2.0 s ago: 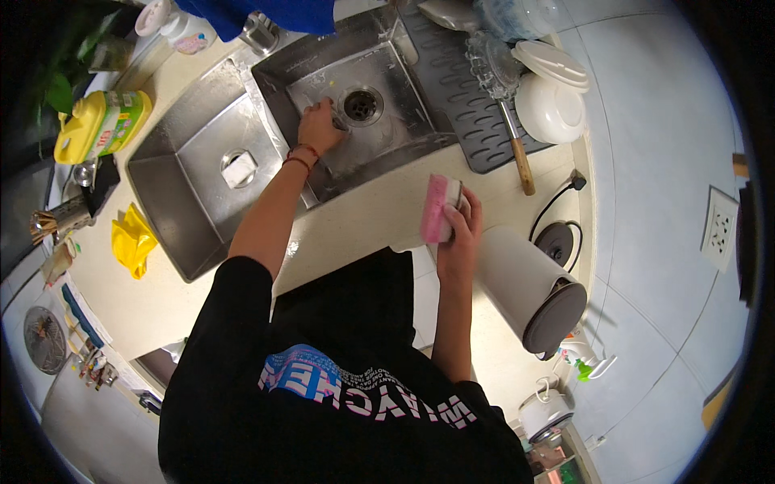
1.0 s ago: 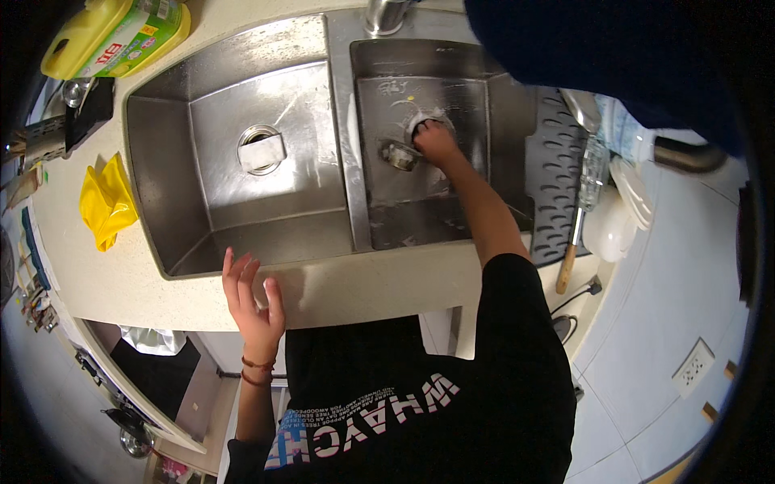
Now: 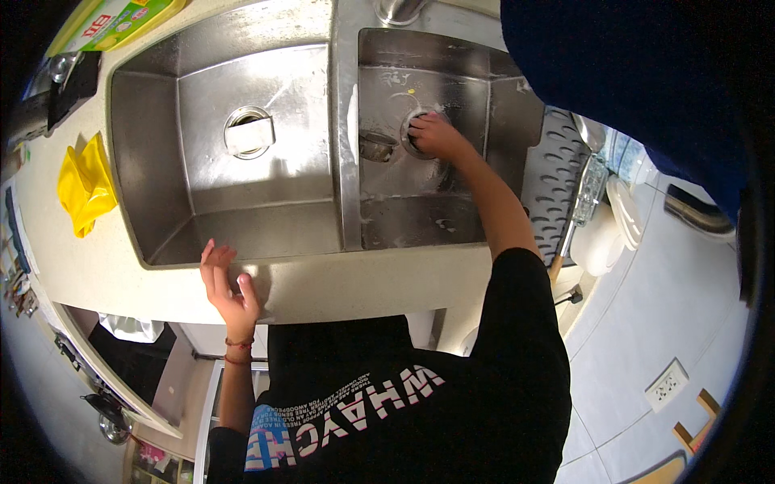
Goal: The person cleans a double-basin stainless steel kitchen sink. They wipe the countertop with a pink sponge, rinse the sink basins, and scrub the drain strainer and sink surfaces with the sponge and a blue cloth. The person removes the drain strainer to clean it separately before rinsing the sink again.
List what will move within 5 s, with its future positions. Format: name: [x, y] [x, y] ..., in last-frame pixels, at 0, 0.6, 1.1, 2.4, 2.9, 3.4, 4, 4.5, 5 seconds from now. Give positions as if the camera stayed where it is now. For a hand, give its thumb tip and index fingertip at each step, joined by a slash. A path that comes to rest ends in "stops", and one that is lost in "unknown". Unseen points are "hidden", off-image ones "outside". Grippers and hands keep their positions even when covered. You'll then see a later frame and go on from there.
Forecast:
pink sponge scrubber: [419, 121] [421, 125] [422, 138] [429, 161] [416, 126] [436, 112] [419, 133] [478, 101] [428, 62]
left hand: [243, 270]/[235, 253] [249, 270]/[239, 255] [253, 269]/[242, 257] [254, 262]/[244, 254] [255, 264]/[247, 256] [266, 279]/[237, 252] stops
right hand: [422, 145]/[420, 141] [421, 142]/[416, 135] [426, 142]/[429, 130] [425, 179]/[442, 163] [422, 143]/[417, 136] [437, 110]/[435, 103] [424, 146]/[424, 137] [474, 106]/[486, 101] [433, 65]/[446, 59]

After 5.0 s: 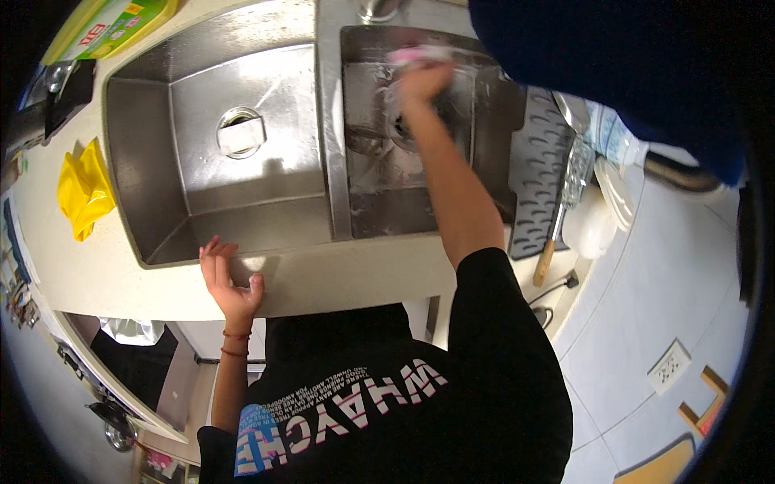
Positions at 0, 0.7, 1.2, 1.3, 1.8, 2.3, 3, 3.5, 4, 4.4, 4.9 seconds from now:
pink sponge scrubber: [419, 57] [409, 48] [435, 102] [464, 124] [465, 140] [465, 140] [459, 133] [461, 136] [462, 138] [455, 110] [444, 100]
metal drain strainer: [364, 142] [364, 142] [364, 142] [364, 142] [394, 137] [418, 125] stops
left hand: [261, 268]/[235, 247] [260, 266]/[241, 246] [259, 263]/[240, 248] [261, 262]/[243, 247] [261, 261]/[244, 247] [263, 259]/[244, 244] [363, 108]/[354, 88] [267, 244]/[257, 225] [280, 217]/[277, 206] [450, 92]/[455, 93] [483, 117]/[487, 123]
right hand: [424, 60]/[437, 53] [417, 51]/[445, 45] [434, 107]/[444, 94] [453, 130]/[463, 119] [404, 150]/[405, 143] [416, 135]/[421, 118] [463, 126]/[450, 131] outside [473, 131]/[464, 127] [469, 95]/[450, 99] [470, 99]/[457, 117]

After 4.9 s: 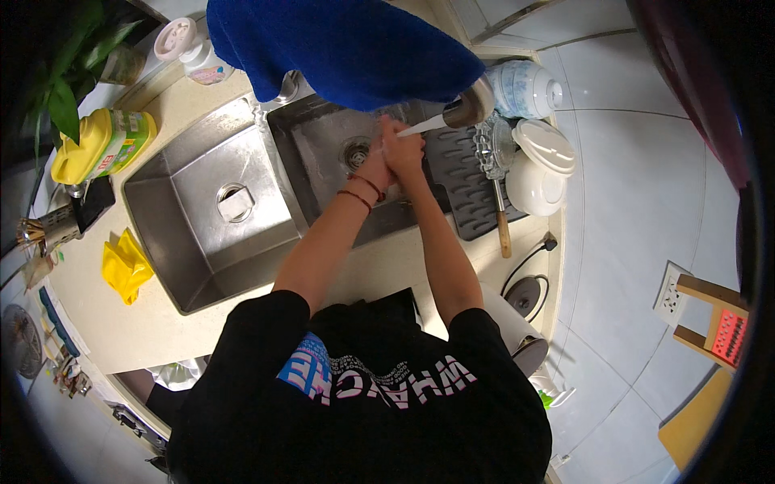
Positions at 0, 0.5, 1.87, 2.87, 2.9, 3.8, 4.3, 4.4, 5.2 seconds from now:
pink sponge scrubber: [368, 130] [358, 125] [384, 141] [388, 144] [386, 145] [396, 141] [403, 176] [398, 181] [393, 135]
left hand: [396, 132]/[406, 134] [352, 113]/[358, 113] [371, 120]/[393, 129] [384, 139]/[374, 119] [382, 139]/[372, 119] [365, 128]/[386, 137] [361, 106]/[397, 106] [363, 105]/[393, 107] [370, 197]/[368, 183]
right hand: [384, 121]/[383, 139] [378, 153]/[388, 136] [390, 144]/[401, 125] [408, 128]/[383, 127] [407, 128]/[382, 127] [408, 137]/[402, 135] [418, 172]/[412, 162] [411, 174]/[408, 165] [406, 129]/[390, 126]

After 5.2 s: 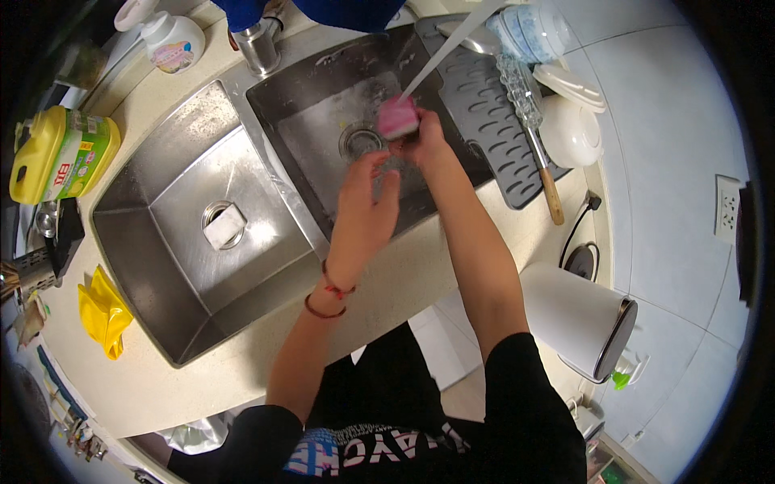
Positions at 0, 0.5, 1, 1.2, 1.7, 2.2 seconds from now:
pink sponge scrubber: [398, 117] [407, 59] [335, 64] [293, 85] [389, 61] [271, 98]
left hand: [394, 174]/[388, 157] [391, 175]/[396, 163] [378, 161]/[385, 143] [374, 154]/[383, 134] [357, 154]/[366, 131] [365, 151]/[373, 130]
right hand: [413, 106]/[395, 106] [396, 62]/[420, 58] [333, 68]/[342, 58] [289, 92]/[287, 80] [380, 55]/[381, 54] [277, 112]/[269, 104]

